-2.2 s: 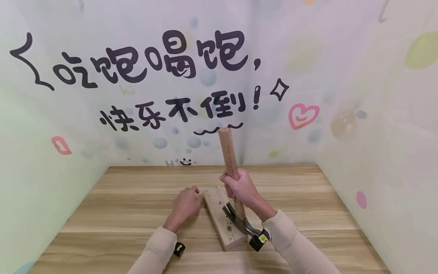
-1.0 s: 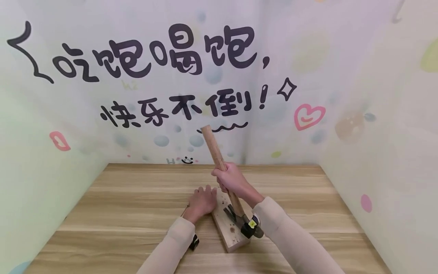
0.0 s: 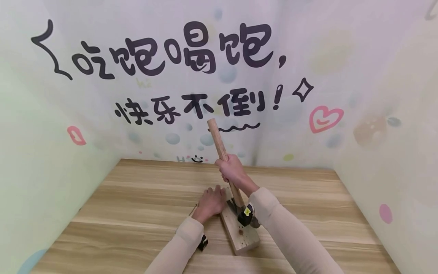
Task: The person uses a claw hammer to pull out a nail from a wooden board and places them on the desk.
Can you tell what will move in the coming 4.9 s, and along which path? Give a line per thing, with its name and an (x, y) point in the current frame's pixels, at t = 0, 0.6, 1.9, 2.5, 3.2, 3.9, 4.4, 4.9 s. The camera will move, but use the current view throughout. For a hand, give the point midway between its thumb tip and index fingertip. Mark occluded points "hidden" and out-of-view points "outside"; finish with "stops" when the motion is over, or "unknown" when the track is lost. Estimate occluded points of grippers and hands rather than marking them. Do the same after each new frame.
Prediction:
claw hammer with wooden handle: (231, 181) (232, 181) (242, 186) (247, 193) (249, 194) (250, 194) (256, 189) (260, 189)
left hand: (221, 190) (221, 191) (222, 189) (222, 190) (223, 189) (221, 190) (220, 192) (233, 203)
right hand: (217, 164) (219, 162) (230, 171) (234, 179) (236, 181) (237, 179) (242, 176) (247, 176)

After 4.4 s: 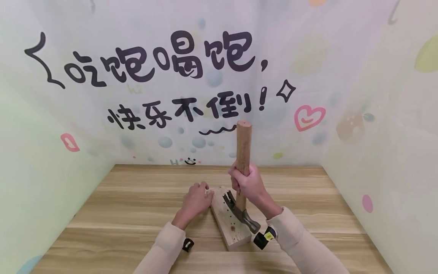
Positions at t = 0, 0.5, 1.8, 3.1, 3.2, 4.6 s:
claw hammer with wooden handle: (242, 184) (245, 184) (244, 188) (239, 192) stops
small metal nail: (228, 197) (228, 198) (225, 205) (192, 198) (187, 200) (187, 203)
left hand: (211, 191) (223, 200) (226, 208) (194, 200) (188, 202) (185, 208)
right hand: (229, 173) (233, 172) (231, 177) (226, 181) (227, 181) (225, 185)

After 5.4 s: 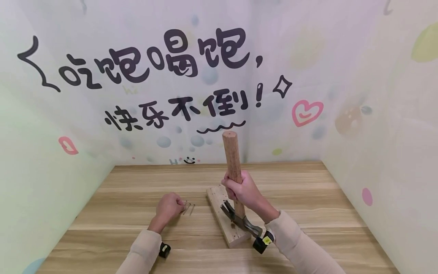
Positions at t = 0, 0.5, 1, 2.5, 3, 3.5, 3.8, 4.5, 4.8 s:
claw hammer with wooden handle: (237, 192) (238, 192) (238, 192) (240, 192) (242, 193) (253, 192) (264, 194) (276, 199) (275, 199)
left hand: (184, 208) (184, 208) (183, 207) (213, 186) (219, 186) stops
right hand: (223, 184) (224, 184) (224, 184) (226, 185) (229, 185) (244, 182) (255, 180) (267, 184) (266, 186)

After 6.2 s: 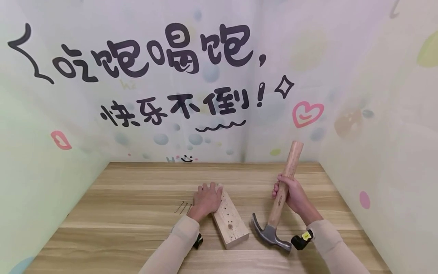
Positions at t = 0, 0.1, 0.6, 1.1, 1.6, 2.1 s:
claw hammer with wooden handle: (280, 202) (280, 202) (276, 203) (269, 204) (268, 204) hidden
right hand: (277, 178) (278, 178) (274, 181) (265, 184) (266, 187) unknown

